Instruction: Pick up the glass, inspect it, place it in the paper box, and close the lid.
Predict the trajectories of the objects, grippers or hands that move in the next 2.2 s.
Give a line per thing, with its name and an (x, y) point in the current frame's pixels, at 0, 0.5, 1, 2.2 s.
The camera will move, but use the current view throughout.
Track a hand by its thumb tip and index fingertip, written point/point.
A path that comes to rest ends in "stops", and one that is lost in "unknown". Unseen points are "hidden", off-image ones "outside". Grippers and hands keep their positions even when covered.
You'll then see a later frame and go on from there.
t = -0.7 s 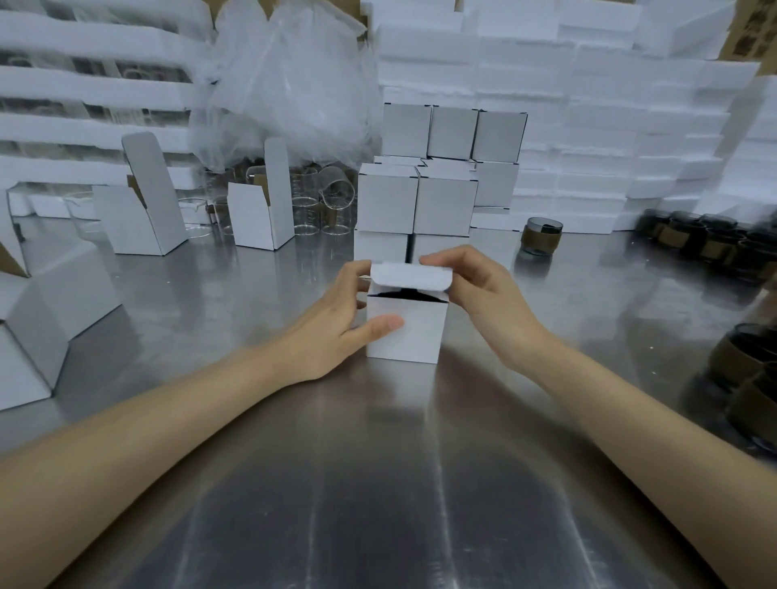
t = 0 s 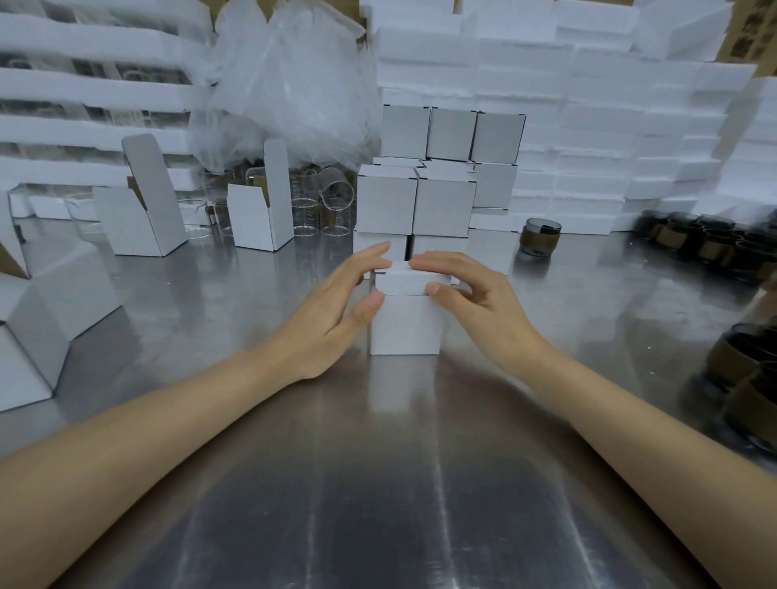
small white paper box: (406, 313) (402, 311) (402, 304) (500, 270)
left hand: (381, 291)/(395, 260) (387, 302)/(405, 283) (383, 306)/(402, 281) (376, 321)/(384, 290)
right hand: (427, 284)/(410, 265) (426, 285)/(402, 269) (422, 301)/(403, 271) (522, 281)/(521, 245)

